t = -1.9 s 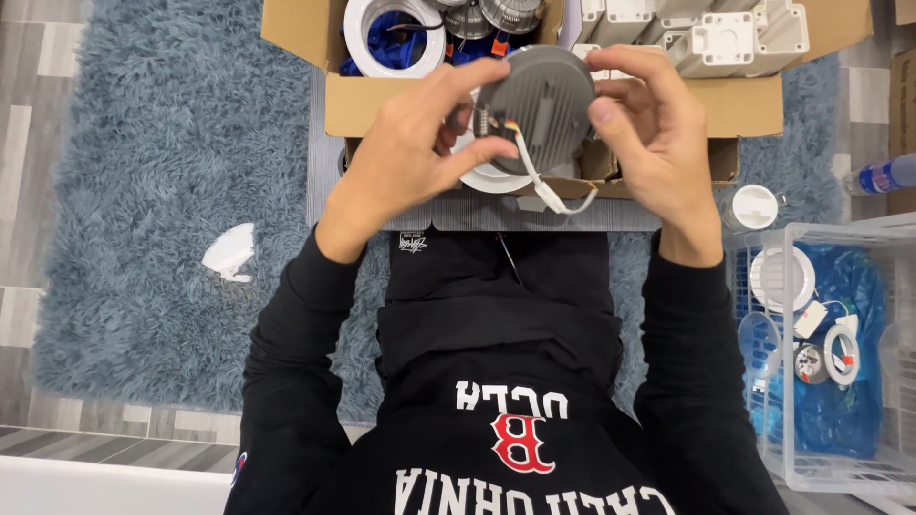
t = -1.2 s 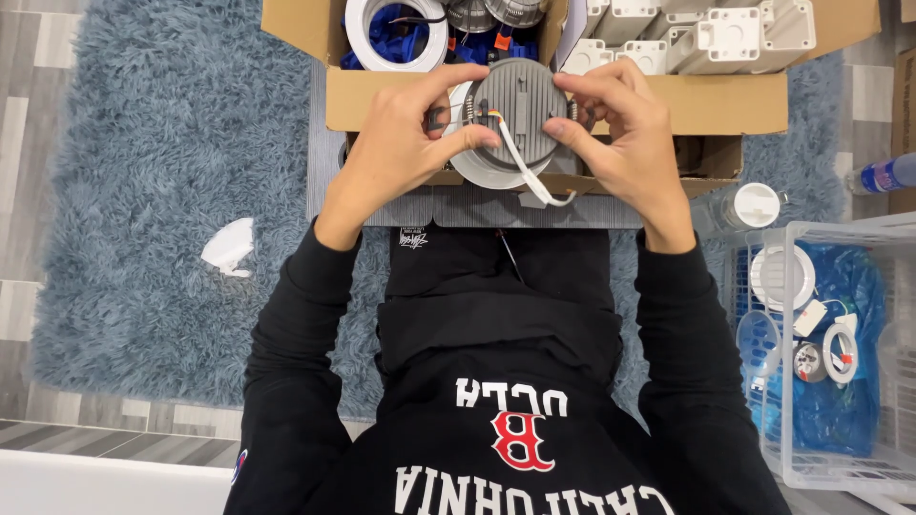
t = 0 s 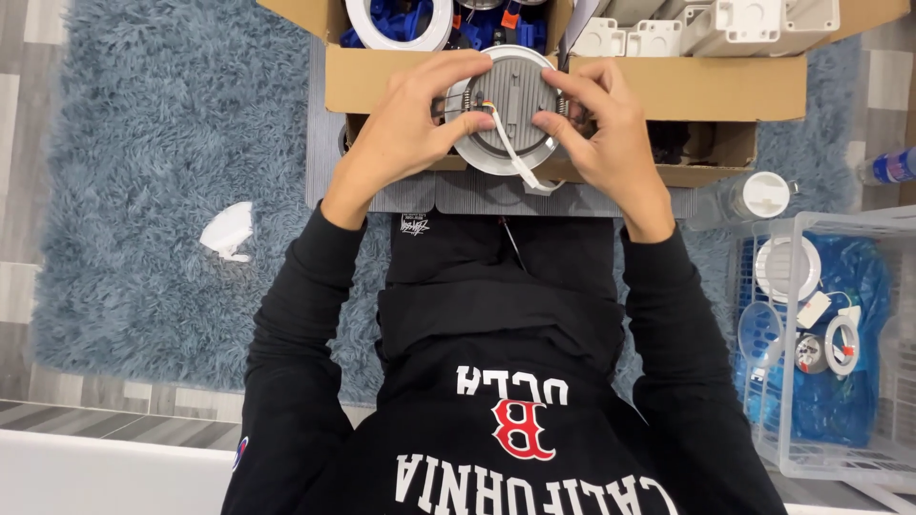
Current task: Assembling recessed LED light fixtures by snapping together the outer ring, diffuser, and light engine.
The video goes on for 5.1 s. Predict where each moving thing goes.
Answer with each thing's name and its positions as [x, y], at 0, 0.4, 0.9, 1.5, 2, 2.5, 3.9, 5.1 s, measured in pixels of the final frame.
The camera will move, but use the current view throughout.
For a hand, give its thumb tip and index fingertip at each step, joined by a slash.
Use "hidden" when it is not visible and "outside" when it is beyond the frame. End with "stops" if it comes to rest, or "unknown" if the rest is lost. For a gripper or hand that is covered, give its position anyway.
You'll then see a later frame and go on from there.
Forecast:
dark gray finned light engine with white cable: [512, 104] [509, 106] [509, 106] [519, 105] [527, 116] [532, 143] [549, 260] [543, 276]
white outer ring with fitted diffuser: [510, 112] [510, 112] [510, 112] [535, 112] [546, 122] [584, 156] [611, 282] [585, 297]
left hand: [490, 121]/[485, 68] [488, 123]/[484, 71] [488, 122]/[484, 71] [491, 179]/[532, 88] [504, 172]/[538, 87] [518, 211]/[556, 108] [546, 324]/[579, 230] [575, 333]/[565, 231]
right hand: [537, 120]/[543, 80] [534, 122]/[540, 82] [532, 121]/[539, 82] [532, 117]/[542, 76] [531, 125]/[543, 84] [619, 139]/[632, 80] [553, 350]/[617, 176] [604, 308]/[569, 176]

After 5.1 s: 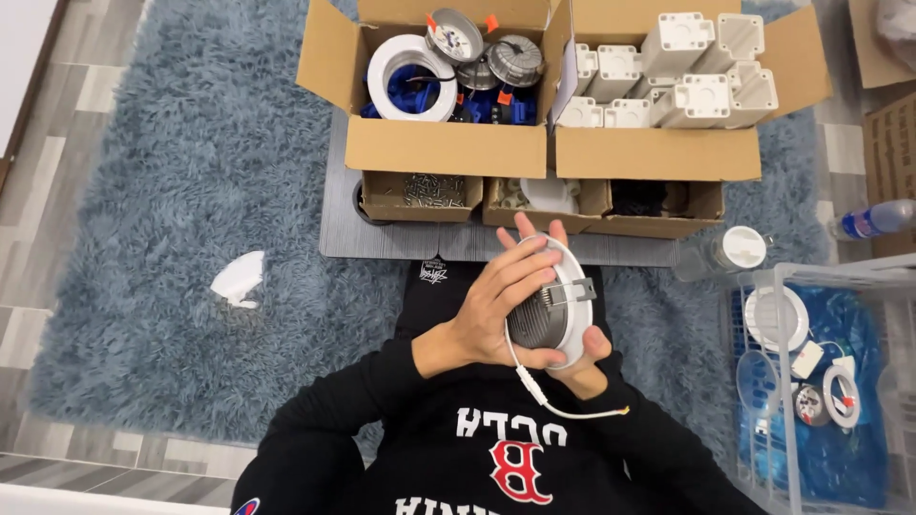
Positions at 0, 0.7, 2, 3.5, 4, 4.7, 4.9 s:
dark gray finned light engine with white cable: [538, 310] [535, 304] [586, 317] hidden hidden hidden hidden
white outer ring with fitted diffuser: [567, 302] [571, 300] [645, 312] [872, 328] [838, 328] stops
white outer ring: [412, 80] [412, 80] [412, 80] [412, 80] [405, 110] [398, 96] [411, 105]
left hand: [571, 363]/[556, 268] [565, 360]/[557, 277] [611, 376]/[604, 292] [502, 255]/[513, 225] [424, 91]/[391, 49] [383, 71]/[368, 59] unknown
right hand: [596, 337]/[557, 223] [595, 336]/[554, 224] [644, 322]/[573, 300] [867, 359]/[876, 357] [779, 322]/[803, 319] [755, 260]/[776, 243] [673, 221]/[674, 211]

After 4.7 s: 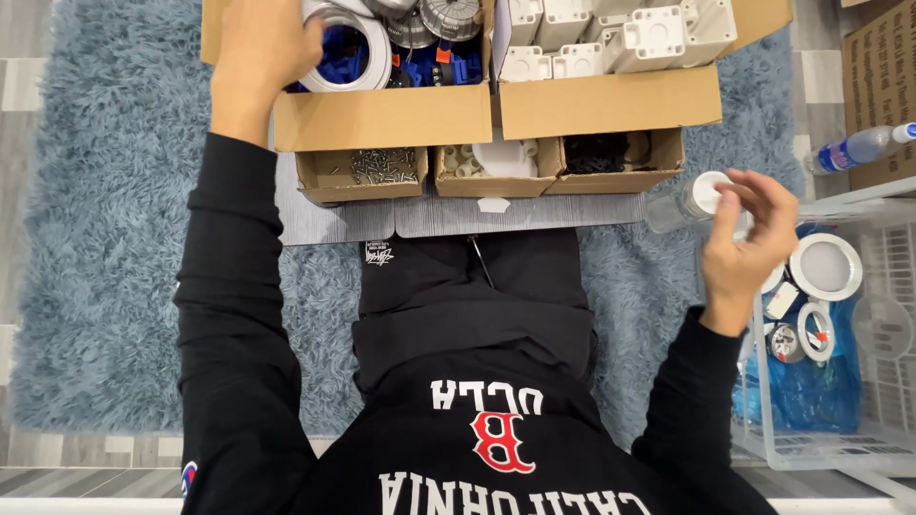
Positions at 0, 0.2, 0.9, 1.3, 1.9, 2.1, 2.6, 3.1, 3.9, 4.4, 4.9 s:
white outer ring: [338, 43] [351, 51] [414, 92] [435, 126] [441, 123] stops
frosted round diffuser disc: [502, 157] [502, 157] hidden hidden [530, 179] [533, 186] [488, 196] [450, 122] stops
right hand: [728, 196]/[750, 175] [639, 161]/[639, 149] [446, 174]/[483, 170] [485, 185]/[491, 161] [553, 184]/[563, 183] [555, 199]/[578, 186] [511, 216]/[535, 192] [503, 222]/[516, 192] [490, 230]/[494, 204] [491, 230]/[495, 206] [502, 174]/[497, 149]

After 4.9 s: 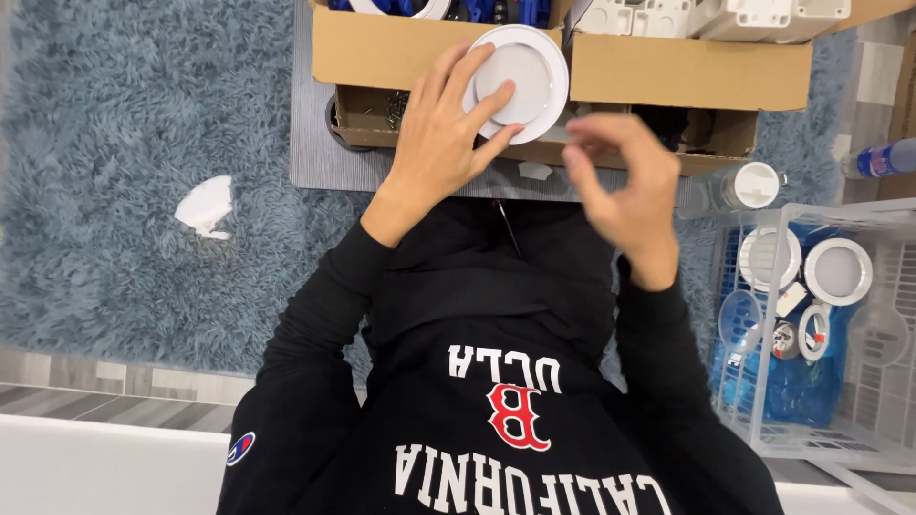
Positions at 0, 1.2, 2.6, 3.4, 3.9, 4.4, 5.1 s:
silver light engine with orange clips: hidden hidden [516, 226] [528, 77] [521, 80] [519, 82] [520, 88]
left hand: [517, 121]/[509, 87] [500, 128]/[484, 95] [491, 241]/[470, 213] [523, 89]/[515, 41] [513, 99]/[504, 48] [513, 95]/[499, 50] [512, 136]/[537, 51]
right hand: [571, 153]/[574, 125] outside [525, 248]/[541, 173] [533, 119]/[550, 66] [528, 119]/[539, 69] [523, 125]/[535, 72] [529, 130]/[534, 75]

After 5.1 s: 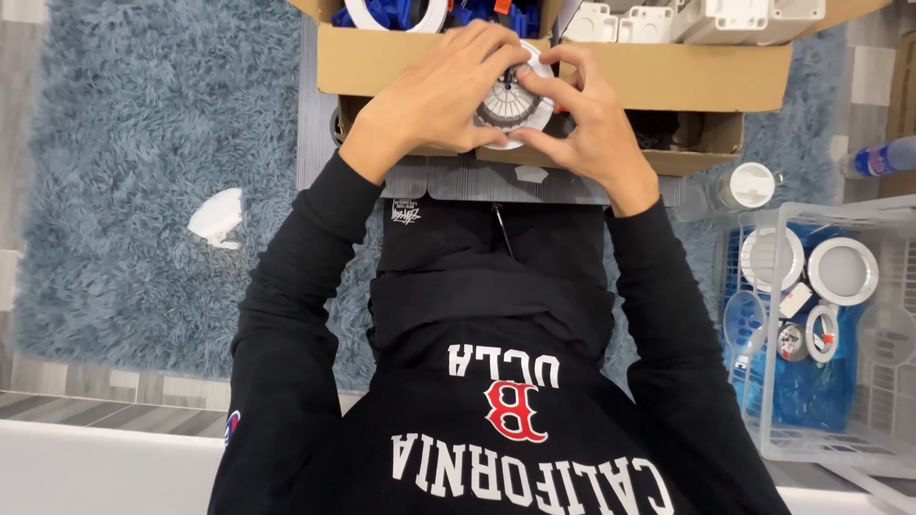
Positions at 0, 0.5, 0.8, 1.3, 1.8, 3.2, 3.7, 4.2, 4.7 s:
white outer ring: [507, 94] [508, 99] [509, 97] [533, 105] [571, 213] [574, 229] [578, 222] stops
silver light engine with orange clips: [507, 93] [508, 97] [509, 96] [522, 111] [536, 209] [540, 231] [544, 223] [546, 225] [556, 227]
left hand: [502, 140]/[522, 58] [494, 147]/[518, 65] [513, 130]/[522, 62] [526, 155]/[536, 68] [549, 262]/[557, 163] [558, 277]/[562, 198] [566, 271]/[560, 207] [566, 269]/[561, 210] [578, 283]/[582, 200]
right hand: [518, 133]/[520, 80] [521, 130]/[522, 84] [521, 130]/[523, 83] [539, 143]/[588, 50] [521, 296]/[601, 127] [589, 272]/[584, 150] [569, 276]/[581, 162] [576, 264]/[576, 150] [608, 241]/[585, 138]

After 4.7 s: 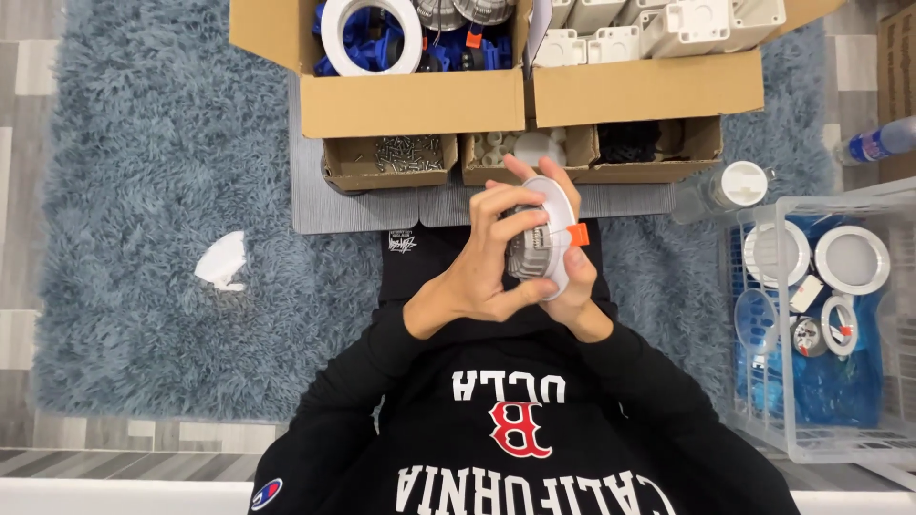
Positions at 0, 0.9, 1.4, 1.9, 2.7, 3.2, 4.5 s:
white outer ring: [554, 237] [561, 273] [715, 244] outside [842, 254] stops
frosted round diffuser disc: hidden [564, 275] [718, 246] outside [842, 254] stops
silver light engine with orange clips: [528, 243] [538, 268] [677, 232] hidden hidden hidden hidden
white outer ring: [371, 34] [371, 34] [371, 34] [371, 34] hidden hidden [465, 146]
left hand: [557, 295]/[549, 215] [542, 312]/[555, 225] [529, 264]/[537, 223] [512, 247]/[516, 223] [495, 262]/[502, 241] [392, 86]/[384, 90] [471, 177]/[471, 178]
right hand: [576, 252]/[547, 157] [577, 277]/[562, 244] [727, 263]/[729, 250] outside [914, 269]/outside [813, 120]/[814, 94] [525, 163]/[546, 161]

